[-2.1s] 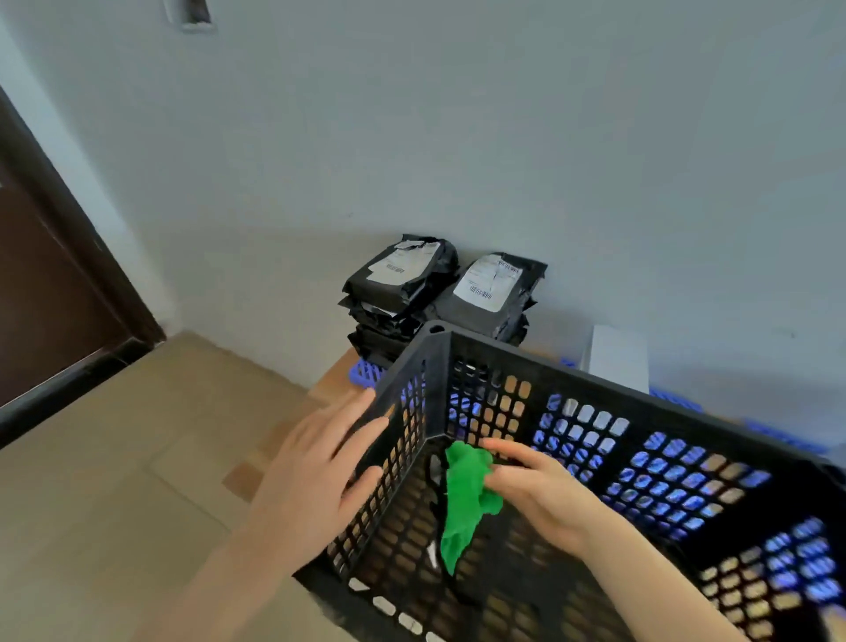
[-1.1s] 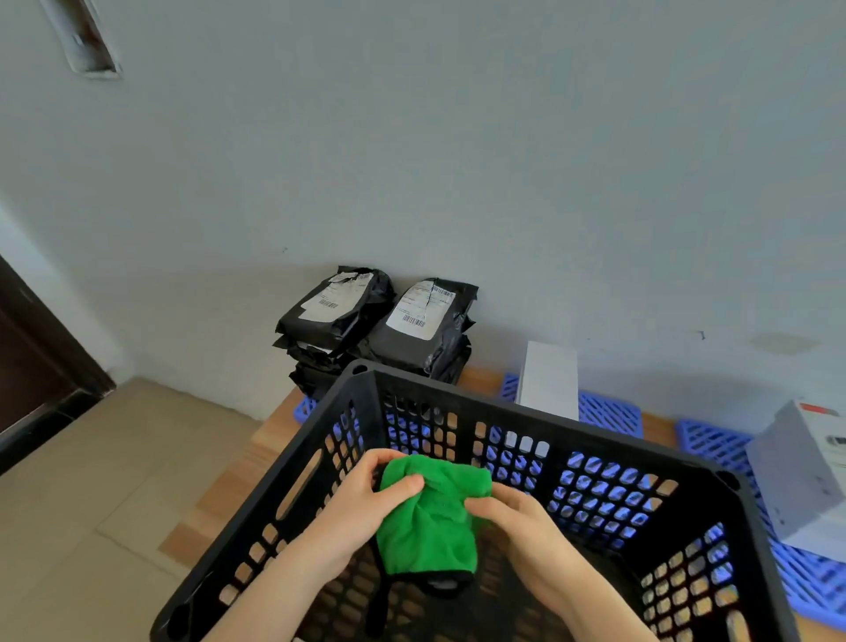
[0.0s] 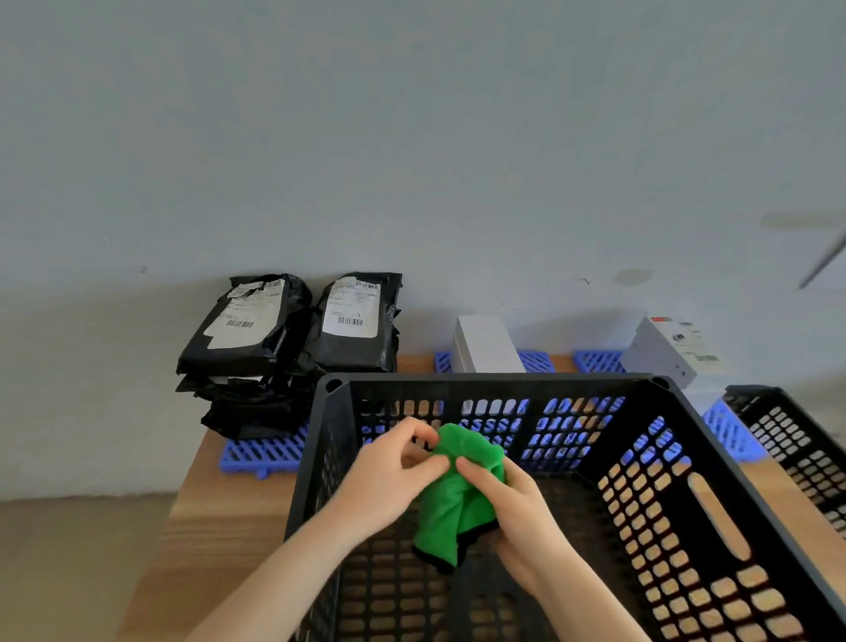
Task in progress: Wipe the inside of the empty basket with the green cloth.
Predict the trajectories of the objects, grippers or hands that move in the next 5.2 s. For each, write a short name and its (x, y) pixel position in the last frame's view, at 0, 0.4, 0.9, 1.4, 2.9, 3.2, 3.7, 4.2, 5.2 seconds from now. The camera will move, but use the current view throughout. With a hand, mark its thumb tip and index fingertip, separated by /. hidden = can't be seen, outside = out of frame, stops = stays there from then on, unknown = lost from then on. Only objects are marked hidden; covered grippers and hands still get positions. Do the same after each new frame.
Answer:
green cloth: (457, 495) (435, 401) (463, 412) (373, 415) (368, 409) (504, 406) (446, 412) (501, 419) (614, 409)
left hand: (448, 457)/(445, 441) (361, 383)/(345, 338) (333, 379)/(353, 348) (336, 382)/(359, 353) (344, 384)/(359, 353) (379, 410)/(384, 365) (382, 414)/(385, 373) (381, 410)/(382, 377) unknown
right hand: (458, 465)/(451, 449) (429, 412)/(444, 388) (470, 421)/(474, 401) (384, 430)/(384, 406) (382, 427)/(378, 395) (515, 417)/(517, 391) (459, 423)/(456, 398) (509, 424)/(515, 405) (631, 410)/(640, 399)

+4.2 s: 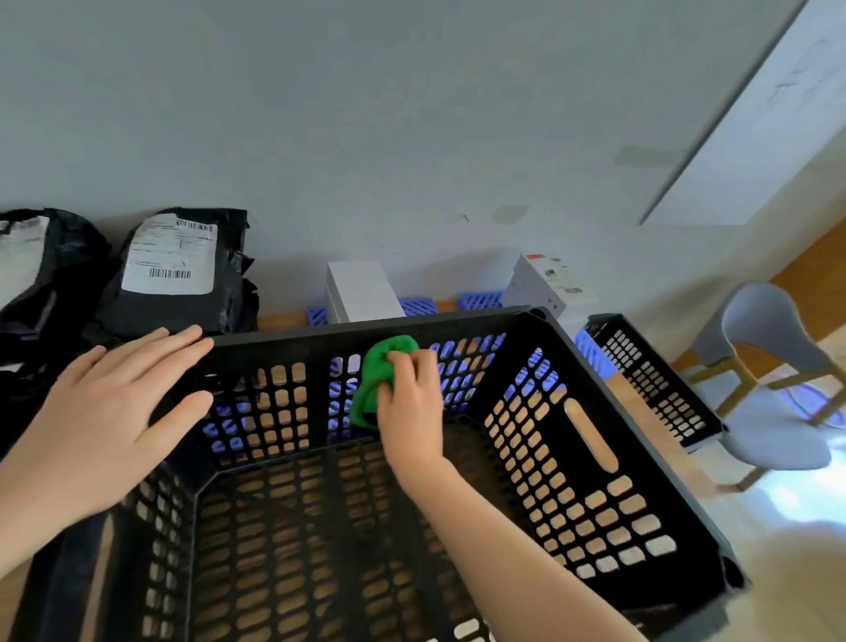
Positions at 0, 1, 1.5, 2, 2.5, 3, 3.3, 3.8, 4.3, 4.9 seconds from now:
green cloth: (378, 375) (498, 347) (454, 417) (472, 387) (494, 360) (457, 412) (450, 356) (409, 399) (397, 428) (297, 384)
right hand: (388, 380)/(394, 357) (513, 347)/(521, 334) (477, 418)/(484, 413) (489, 388)/(492, 386) (500, 365)/(512, 350) (473, 409)/(480, 404) (456, 350)/(472, 340) (416, 412)/(420, 385) (403, 436)/(404, 418) (312, 400)/(305, 372)

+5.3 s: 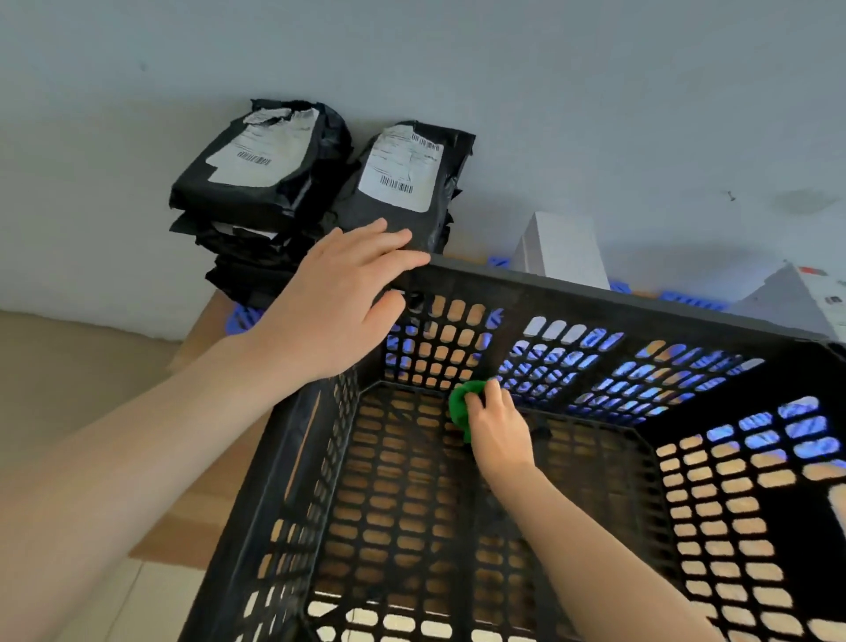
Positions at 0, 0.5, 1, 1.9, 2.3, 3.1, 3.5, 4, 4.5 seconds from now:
green cloth: (463, 404) (435, 354) (428, 310) (380, 380) (391, 325) (427, 310) (438, 365) (454, 319) (438, 360)
left hand: (395, 287)/(424, 252) (360, 279)/(368, 266) (363, 328)/(349, 249) (332, 354)/(339, 264) (338, 345)/(341, 263) (338, 347)/(339, 258) (338, 344)/(337, 257) (345, 343)/(344, 256) (352, 338)/(350, 256)
right hand: (483, 426)/(477, 392) (462, 387)/(450, 348) (462, 342)/(442, 301) (418, 390)/(409, 381) (420, 328)/(396, 317) (477, 316)/(435, 287) (432, 399)/(421, 390) (497, 317)/(457, 296) (461, 377)/(445, 375)

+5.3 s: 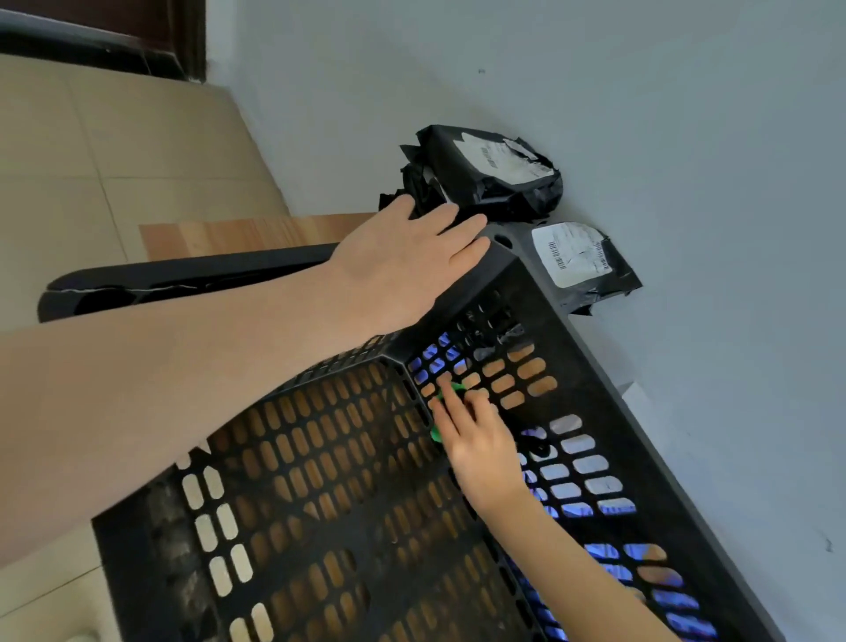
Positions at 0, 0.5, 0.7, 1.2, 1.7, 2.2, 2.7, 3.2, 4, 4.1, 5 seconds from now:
green cloth: (447, 405) (508, 385) (549, 390) (469, 454) (510, 458) (487, 464) (500, 489) (550, 501) (522, 534) (586, 527) (570, 471)
left hand: (448, 285)/(504, 222) (451, 283)/(505, 222) (448, 283)/(504, 224) (444, 280)/(490, 223) (465, 343)/(541, 311) (454, 346)/(522, 303) (453, 343)/(517, 302) (454, 348)/(518, 306) (458, 354)/(519, 306) (457, 355)/(518, 307) (463, 357)/(522, 305)
right hand: (461, 419)/(447, 397) (525, 406)/(509, 373) (580, 400)/(564, 372) (494, 481)/(476, 437) (534, 488)/(520, 443) (503, 494)/(491, 450) (510, 515)/(502, 482) (566, 525)/(564, 483) (535, 577)/(527, 535) (608, 559)/(599, 511) (595, 507)/(586, 453)

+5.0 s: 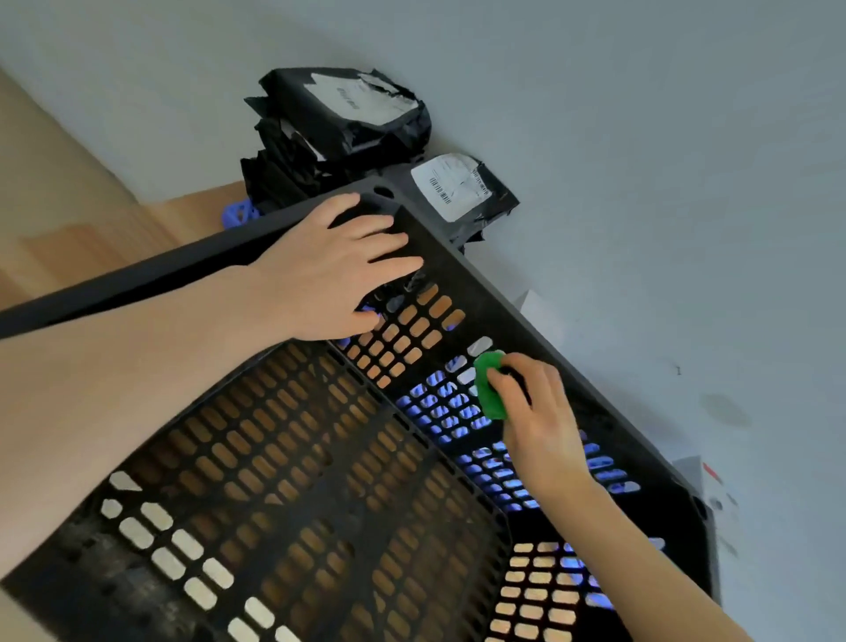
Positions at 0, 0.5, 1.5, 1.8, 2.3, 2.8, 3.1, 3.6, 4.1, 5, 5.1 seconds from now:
green cloth: (492, 384) (448, 394) (460, 442) (523, 412) (545, 408) (487, 449) (458, 458) (521, 455) (571, 457) (600, 450) (584, 458)
left hand: (376, 315)/(417, 251) (373, 312)/(410, 250) (490, 351)/(536, 344) (478, 340)/(539, 337) (585, 383)/(635, 407) (572, 408)/(621, 434) (566, 414)/(624, 436) (594, 416)/(643, 431) stops
right hand: (517, 405)/(501, 365) (414, 404)/(405, 395) (485, 432)/(504, 414) (562, 424)/(578, 428) (562, 417)/(580, 439) (492, 465)/(502, 477) (457, 479)/(454, 485) (521, 461)/(535, 480) (575, 448)/(584, 474) (590, 442)/(613, 463) (572, 453)/(595, 473)

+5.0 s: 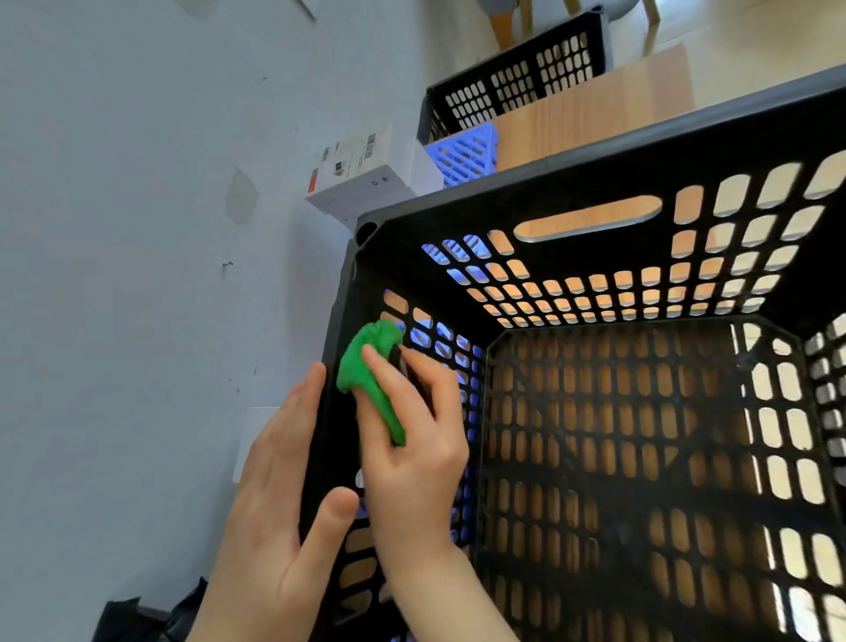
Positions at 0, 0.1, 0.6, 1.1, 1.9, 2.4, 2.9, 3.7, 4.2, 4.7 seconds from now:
green cloth: (371, 372) (390, 371) (468, 391) (451, 350) (437, 307) (395, 292) (476, 345) (444, 320) (476, 351) (420, 270)
left hand: (350, 475)/(321, 363) (350, 483)/(320, 367) (361, 479)/(339, 373) (357, 475)/(339, 374) (359, 473)/(336, 375) (360, 477)/(340, 374) (358, 477)/(339, 374) (359, 477)/(340, 373) (366, 476)/(344, 374) (370, 274)/(360, 212)
right hand: (370, 387)/(376, 351) (394, 385)/(398, 350) (477, 382)/(483, 367) (453, 361)/(457, 337) (437, 327)/(442, 302) (401, 289)/(405, 266) (491, 338)/(496, 326) (451, 306)/(455, 294) (488, 347)/(493, 335) (401, 267)/(423, 257)

